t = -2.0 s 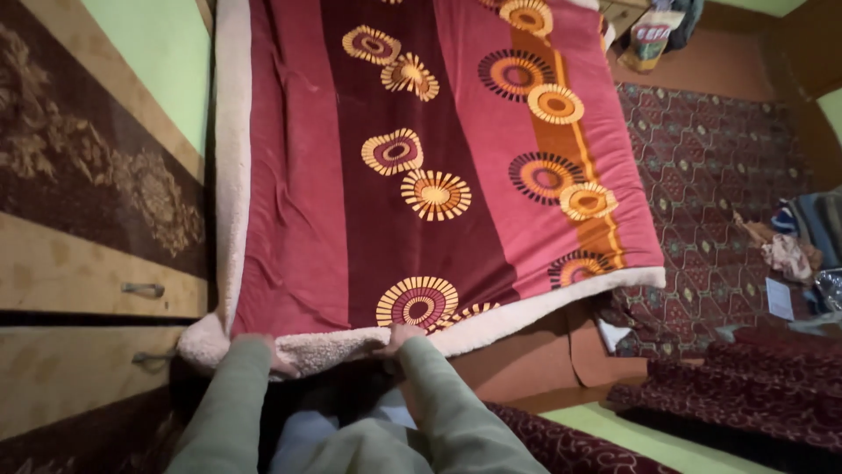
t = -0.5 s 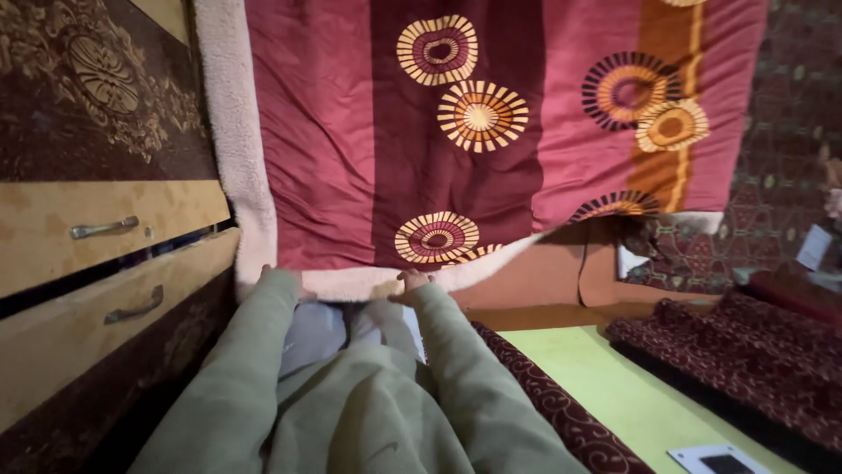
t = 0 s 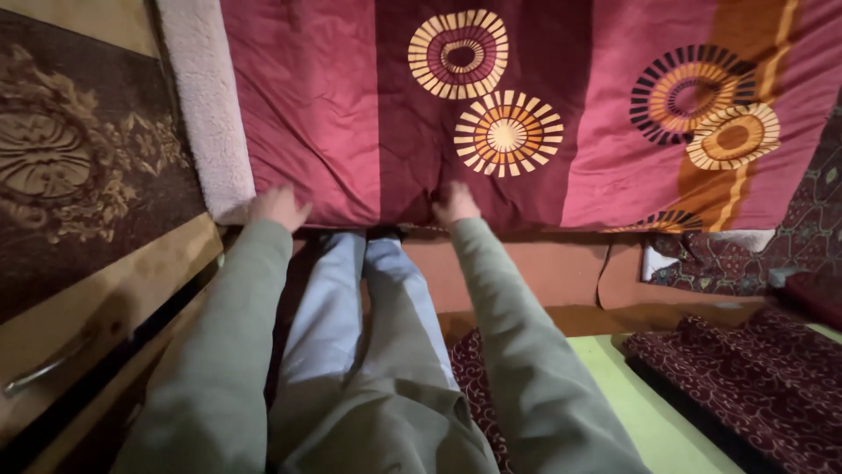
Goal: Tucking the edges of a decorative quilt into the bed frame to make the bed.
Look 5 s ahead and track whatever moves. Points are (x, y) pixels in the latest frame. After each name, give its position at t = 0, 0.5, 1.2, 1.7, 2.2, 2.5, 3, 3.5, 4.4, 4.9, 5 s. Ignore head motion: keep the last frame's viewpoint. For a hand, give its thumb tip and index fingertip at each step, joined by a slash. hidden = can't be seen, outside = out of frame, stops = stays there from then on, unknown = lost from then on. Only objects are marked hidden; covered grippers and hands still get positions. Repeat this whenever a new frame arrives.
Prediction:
pink and maroon patterned quilt: (487, 105) (455, 124) outside (535, 8) outside (511, 29) (487, 101) (455, 86) (421, 84) stops
left hand: (313, 204)/(291, 193) (325, 165)/(307, 170) (293, 94)/(274, 102) outside unknown
right hand: (432, 206)/(443, 186) (441, 170)/(466, 175) (473, 133)/(497, 123) (596, 28)/(614, 60) outside (459, 183)/(459, 186) (442, 160)/(435, 182) (442, 162)/(439, 162) (453, 156)/(444, 163) (509, 155)/(503, 167) (500, 172)/(503, 182)

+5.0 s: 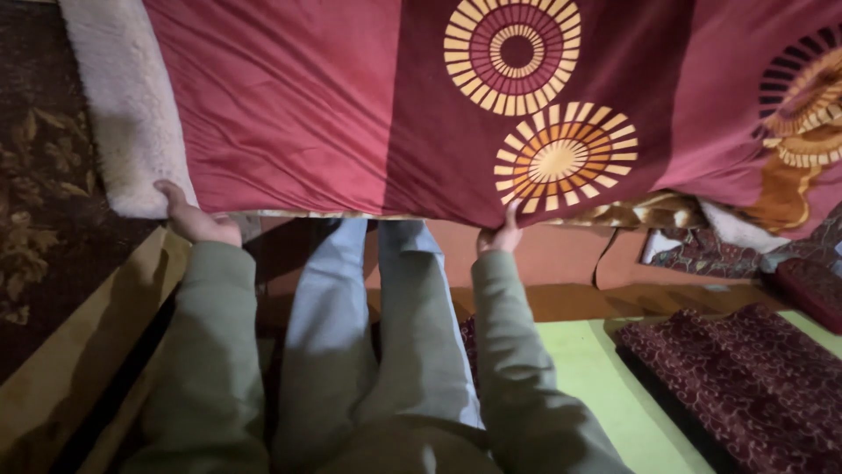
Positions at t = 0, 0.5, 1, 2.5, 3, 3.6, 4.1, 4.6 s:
pink and maroon patterned quilt: (447, 99) (452, 104) (452, 106) outside stops
left hand: (168, 180)/(168, 203) (213, 179)/(210, 194) (201, 184)/(191, 209) (358, 146)/(369, 162) (566, 248)/(555, 243) (668, 248)/(654, 251) (725, 218)/(708, 226) (791, 198)/(775, 200)
right hand: (517, 191)/(517, 194) (556, 194)/(531, 190) (548, 226)/(552, 240) (500, 282)/(498, 275) (600, 368)/(593, 358) (673, 367)/(665, 357) (736, 356)/(725, 346) (841, 297)/(829, 286)

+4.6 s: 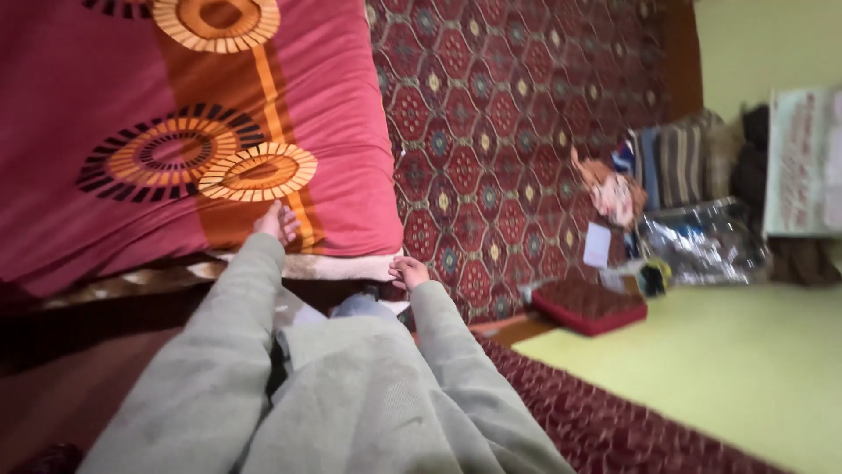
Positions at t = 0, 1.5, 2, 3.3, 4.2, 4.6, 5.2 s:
pink and maroon patterned quilt: (184, 125) (184, 125) (263, 136) (246, 98) (291, 146) (289, 183) (290, 187)
left hand: (278, 201)/(289, 208) (355, 194)/(337, 192) (321, 173)/(311, 199) (324, 154)/(321, 144) (329, 192)/(316, 184) (325, 212)/(320, 226) (342, 210)/(331, 203)
right hand: (393, 264)/(393, 260) (409, 188)/(404, 179) (363, 201)/(366, 211) (428, 111)/(418, 100) (472, 160)/(466, 154) (435, 216)/(428, 218) (431, 191)/(428, 188)

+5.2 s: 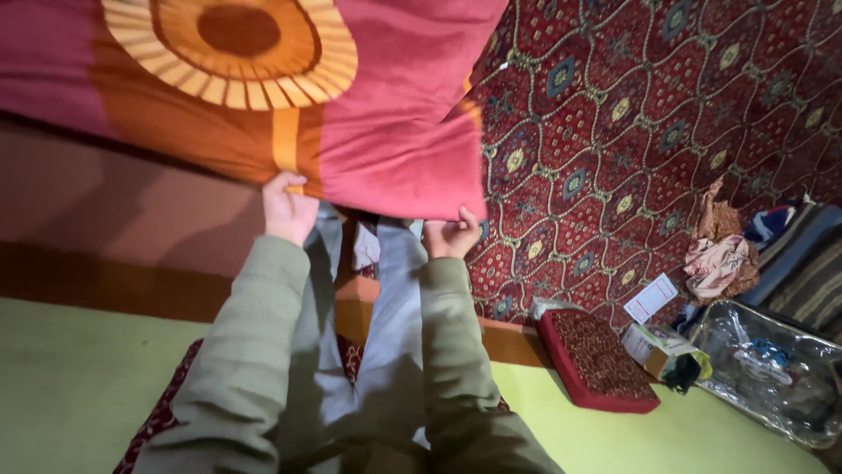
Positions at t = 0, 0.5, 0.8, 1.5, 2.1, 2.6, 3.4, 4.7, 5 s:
pink and maroon patterned quilt: (270, 79) (265, 78) (223, 60) (216, 40) (238, 61) (242, 73) outside stops
left hand: (307, 173)/(299, 150) (284, 160)/(281, 181) (323, 169)/(318, 162) (345, 182)/(333, 163) (327, 183)/(320, 183) (370, 197)/(354, 193) (328, 225)/(327, 228) (681, 168)/(682, 116) (745, 114)/(747, 56)
right hand: (463, 202)/(463, 190) (459, 210)/(434, 212) (448, 200)/(441, 200) (393, 189)/(395, 181) (422, 200)/(412, 205) (413, 203)/(396, 222) (394, 236)/(390, 239) (717, 165)/(736, 128) (793, 109)/(807, 75)

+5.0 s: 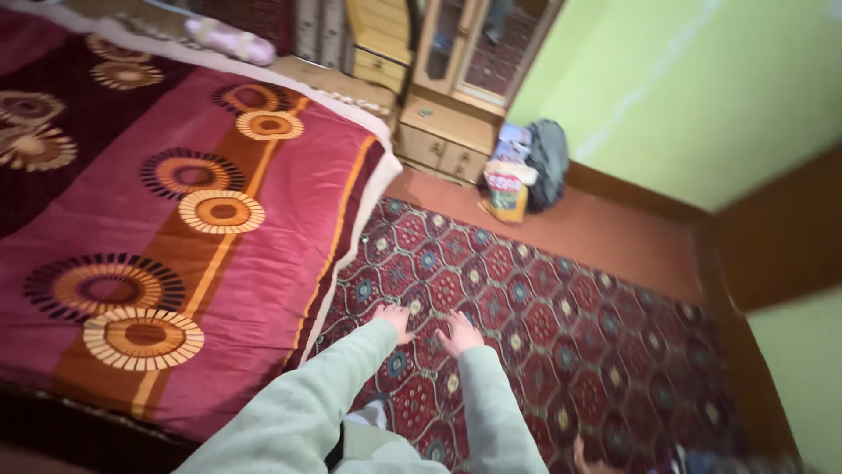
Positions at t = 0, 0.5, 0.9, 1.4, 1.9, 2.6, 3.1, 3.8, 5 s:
pink and maroon patterned quilt: (158, 211) (158, 211) (158, 211) (158, 211) (158, 211) (158, 211) (305, 156) (270, 134) (149, 196)
left hand: (415, 334)/(408, 312) (400, 229)/(383, 218) (401, 179)/(384, 174) (391, 152)/(372, 149) (382, 119)/(365, 122) (360, 110)/(348, 120) (373, 113)/(353, 128) (383, 83)/(368, 92) (397, 88)/(377, 83)
right hand: (437, 330)/(442, 317) (428, 224)/(425, 215) (430, 178)/(427, 171) (409, 138)/(406, 131) (396, 98)/(391, 95) (361, 97)/(351, 97) (354, 114)/(345, 120) (357, 83)/(352, 85) (416, 44)/(401, 38)

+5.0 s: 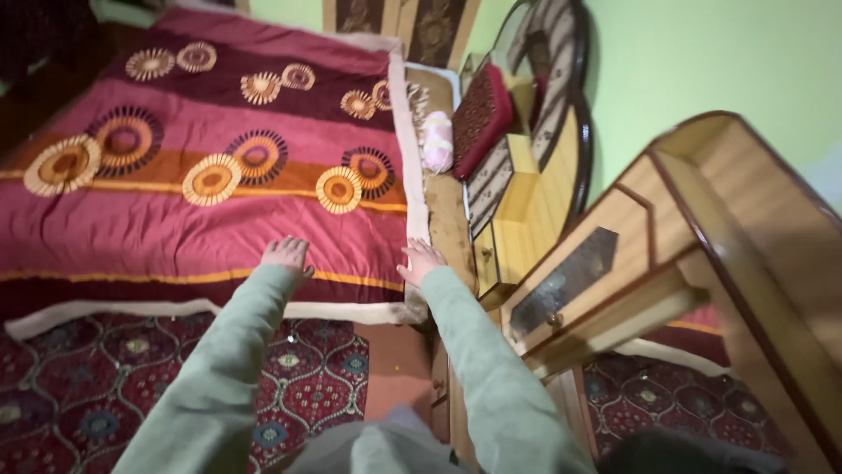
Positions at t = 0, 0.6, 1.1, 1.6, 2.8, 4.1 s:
left hand: (314, 266)/(308, 242) (296, 346)/(295, 306) (202, 429)/(206, 370) outside outside unknown
right hand: (396, 264)/(400, 246) (385, 342)/(394, 315) (323, 452)/(347, 409) outside outside unknown

